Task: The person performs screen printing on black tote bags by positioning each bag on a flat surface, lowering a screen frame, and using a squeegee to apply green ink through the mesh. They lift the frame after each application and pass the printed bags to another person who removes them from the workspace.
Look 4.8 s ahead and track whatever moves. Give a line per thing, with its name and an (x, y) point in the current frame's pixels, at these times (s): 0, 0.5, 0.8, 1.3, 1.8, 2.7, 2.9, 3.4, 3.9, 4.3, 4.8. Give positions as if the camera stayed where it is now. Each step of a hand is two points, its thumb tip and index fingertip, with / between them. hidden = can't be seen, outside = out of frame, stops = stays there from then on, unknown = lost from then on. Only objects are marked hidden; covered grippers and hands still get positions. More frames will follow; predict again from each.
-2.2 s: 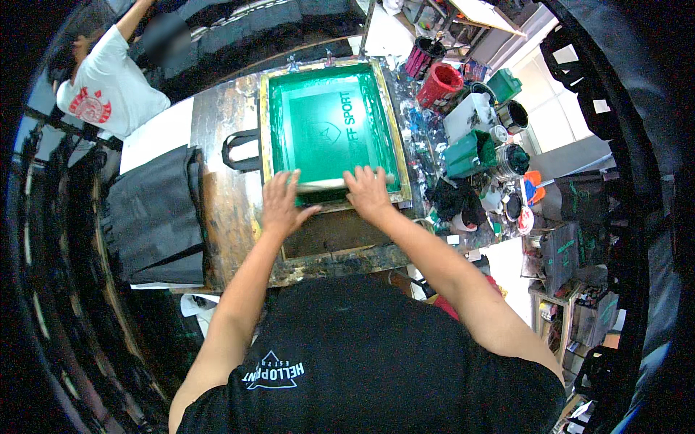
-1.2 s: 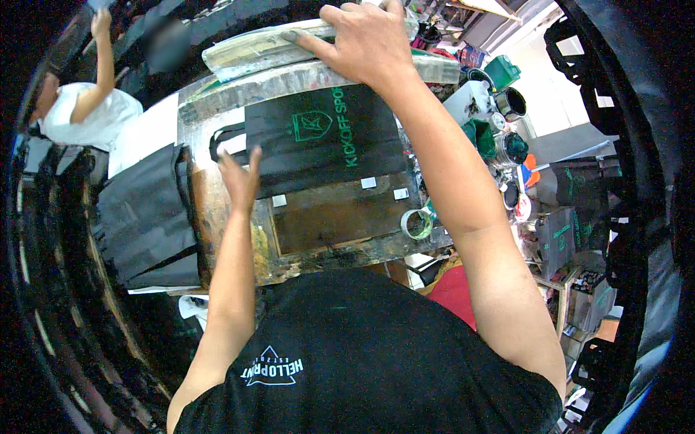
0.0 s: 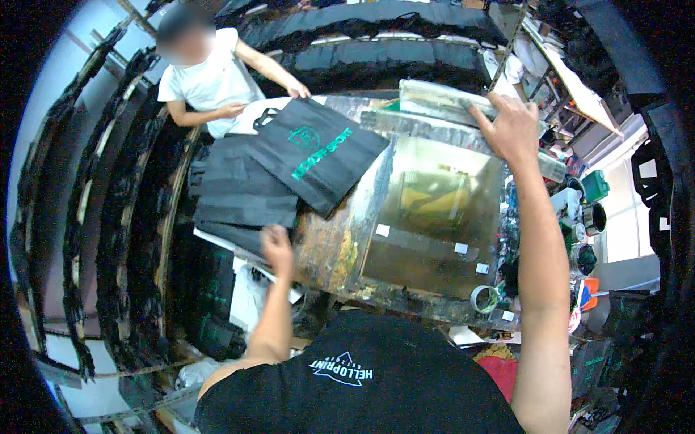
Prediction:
green-inked screen printing frame: (456, 133) (437, 120) (451, 125) (449, 115) (456, 122) (455, 123) (444, 160) (438, 180) stops
wooden squeegee: (458, 104) (452, 98) (467, 103) (465, 90) (457, 89) (456, 91) (448, 177) (433, 224) (438, 148) (437, 126) (437, 133)
black tote bag: (244, 193) (244, 193) (244, 193) (248, 189) (392, 179) (418, 187) stops
left hand: (276, 228)/(271, 229) (275, 224)/(257, 210) (289, 223)/(270, 207) (280, 195)/(278, 190) (412, 259)/(411, 219) (421, 217)/(418, 183) (323, 181)/(371, 183) (349, 221)/(366, 231) (346, 226)/(364, 239) (368, 214)/(361, 230) (429, 138)/(409, 128)
right hand: (470, 105)/(492, 100) (474, 106)/(493, 94) (487, 107)/(504, 96) (486, 94)/(502, 90) (470, 88)/(489, 81) (468, 93)/(487, 84) (467, 191)/(476, 167) (452, 237)/(455, 214) (453, 159)/(452, 139) (452, 135)/(448, 114) (450, 139)/(447, 130)

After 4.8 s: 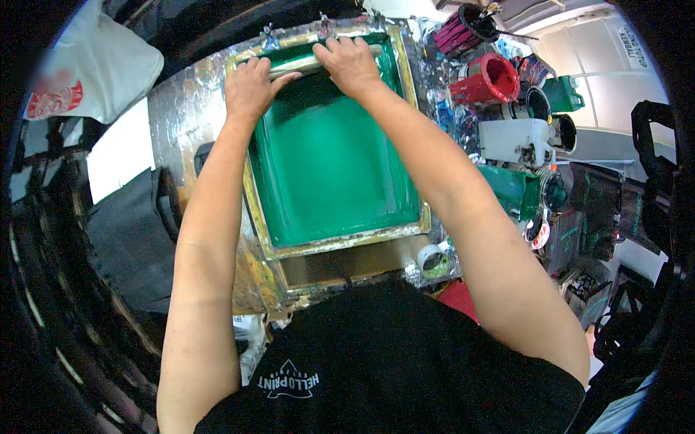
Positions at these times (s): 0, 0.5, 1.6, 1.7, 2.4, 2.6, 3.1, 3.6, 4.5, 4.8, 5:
green-inked screen printing frame: (329, 143) (329, 143) (332, 149) (328, 141) (288, 38) (305, 27) (314, 52) (324, 62) (317, 53) (306, 41) (308, 38)
wooden squeegee: (307, 65) (338, 194) (327, 201) (321, 186) outside outside (284, 20) (274, 49) (270, 27) (281, 1) outside
black tote bag: (304, 155) (304, 155) (304, 155) (304, 155) (311, 159) (232, 216) hidden hidden hidden hidden hidden
black tote bag: (136, 244) (136, 244) (136, 244) (136, 244) (136, 244) (136, 244) (136, 244) (136, 244) (260, 160) (321, 131) (327, 139)
left hand: (297, 79)/(263, 77) (327, 208)/(295, 202) (234, 244)/(191, 224) (224, 241)/(176, 220) (240, 188)/(217, 181) (166, 201)/(151, 183) (156, 253)/(136, 251) (175, 259)/(166, 249) (335, 229)/(314, 187) (382, 218)/(366, 171) (395, 224)/(379, 177)
right hand: (331, 65)/(322, 54) (358, 192)/(351, 181) (350, 214)/(380, 176) (345, 200)/(382, 157) outside outside (356, 28)/outside (326, 48)/(406, 18) (321, 23)/outside (260, 3)/outside outside

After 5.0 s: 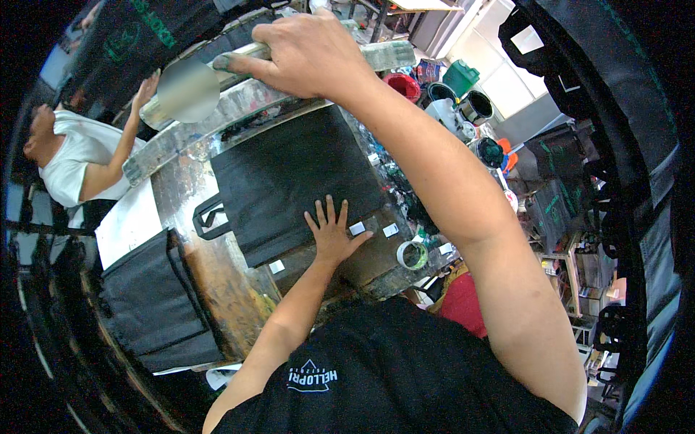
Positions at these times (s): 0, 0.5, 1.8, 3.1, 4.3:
green-inked screen printing frame: (261, 98) (258, 100) (280, 143) (298, 177) (297, 181)
wooden squeegee: (239, 71) (229, 78) (269, 128) (316, 224) (267, 119)
black tote bag: (295, 182) (298, 188) (284, 195) stops
left hand: (369, 235)/(344, 201) (369, 265)/(341, 228) (179, 247)/(222, 199) (253, 276)/(274, 269) (267, 233)/(261, 243)
right hand: (234, 67)/(272, 46) (237, 71)/(279, 49) (279, 133)/(299, 102) (345, 219)/(331, 202) (294, 110)/(282, 101)

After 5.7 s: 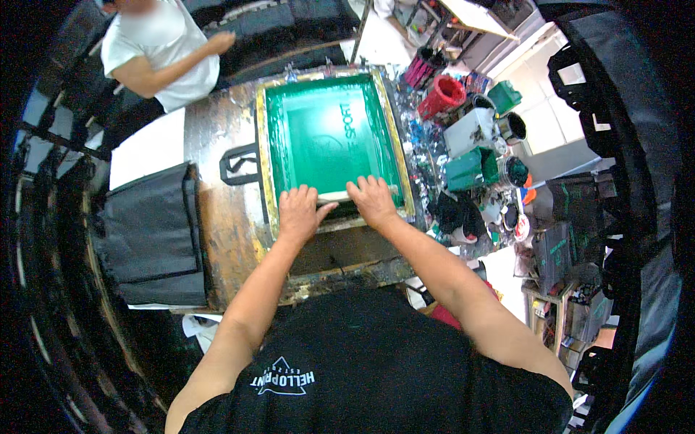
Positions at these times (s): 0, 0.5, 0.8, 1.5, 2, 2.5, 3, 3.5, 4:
green-inked screen printing frame: (329, 150) (329, 150) (335, 136) (341, 88) (319, 79) (346, 82) (339, 62) (338, 72) (332, 66)
wooden squeegee: (340, 196) (339, 208) (346, 186) (329, 45) (306, 33) (328, 50) (329, 28) (319, 37) (315, 34)
black tote bag: (309, 159) (309, 159) (309, 159) (330, 155) (274, 155) (191, 163) stops
black tote bag: (150, 237) (150, 237) (150, 237) (150, 237) (150, 237) (150, 237) (150, 237) (152, 241) (232, 184)
left hand: (334, 207)/(313, 194) (287, 244)/(270, 222) (287, 226)/(255, 203) (285, 205)/(264, 205) (192, 174)/(183, 160) (162, 242)/(143, 236) (182, 258)/(162, 250) (171, 252)/(165, 241) (296, 193)/(281, 183)
right hand: (358, 196)/(351, 186) (346, 220)/(354, 200) (347, 199)/(366, 177) (340, 43)/(371, 36) (319, 24)/(351, 19) (347, 46)/(373, 38) (353, 23)/(375, 14) (343, 31)/(370, 20) (334, 26)/(361, 18)

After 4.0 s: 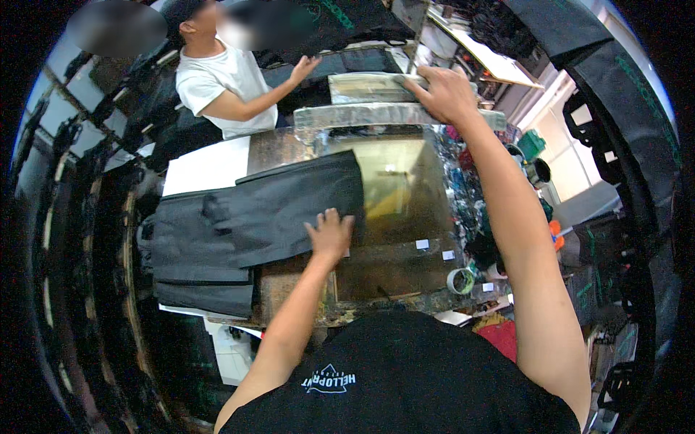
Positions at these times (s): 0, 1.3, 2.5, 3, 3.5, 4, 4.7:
green-inked screen printing frame: (391, 116) (397, 112) (400, 158) (388, 189) (388, 188) (386, 187) (388, 182)
wooden squeegee: (388, 88) (390, 81) (395, 164) (394, 200) (391, 227) (374, 159) (372, 134)
black tote bag: (295, 208) (388, 192) (370, 193) stops
left hand: (352, 225)/(338, 216) (414, 234)/(394, 216) (279, 210)/(329, 190) (310, 245)/(337, 244) (314, 248)/(338, 247) (315, 252)/(340, 252) (355, 215)/(345, 222)
right hand: (404, 83)/(421, 78) (403, 78)/(419, 70) (407, 172)/(423, 149) (422, 208)/(417, 185) (416, 231)/(409, 210) (396, 163)/(387, 147) (391, 133)/(384, 124)

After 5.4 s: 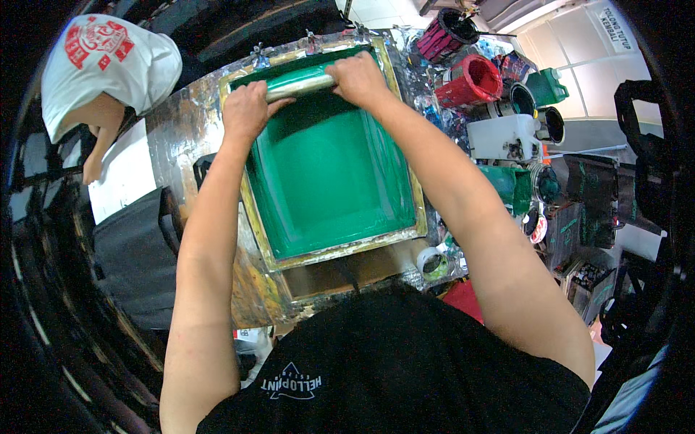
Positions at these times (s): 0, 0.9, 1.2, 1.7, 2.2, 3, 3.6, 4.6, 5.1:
green-inked screen printing frame: (324, 154) (324, 154) (324, 158) (320, 163) (300, 96) (296, 73) (302, 58) (307, 56) (308, 85)
wooden squeegee: (301, 86) (337, 218) (342, 235) (322, 202) (244, 78) (253, 45) (286, 30) (283, 27) (259, 64)
black tote bag: (304, 166) (304, 166) (304, 166) (304, 166) (322, 163) (189, 284) (67, 383) stops
black tote bag: (136, 260) (136, 260) (136, 260) (136, 260) (136, 260) (136, 260) (136, 260) (215, 224) (290, 151)
left hand: (288, 101)/(260, 96) (322, 239)/(298, 213) (287, 256)/(263, 238) (239, 249)/(200, 225) (278, 221)/(254, 217) (128, 242)/(116, 233) (193, 281)/(171, 277) (287, 248)/(267, 230) (374, 224)/(343, 178)
right hand: (336, 85)/(332, 78) (369, 221)/(364, 201) (369, 244)/(361, 232) (357, 213)/(388, 174) (274, 47)/(403, 43) (309, 35)/outside (364, 31)/outside (346, 26)/outside (294, 55)/(377, 10)

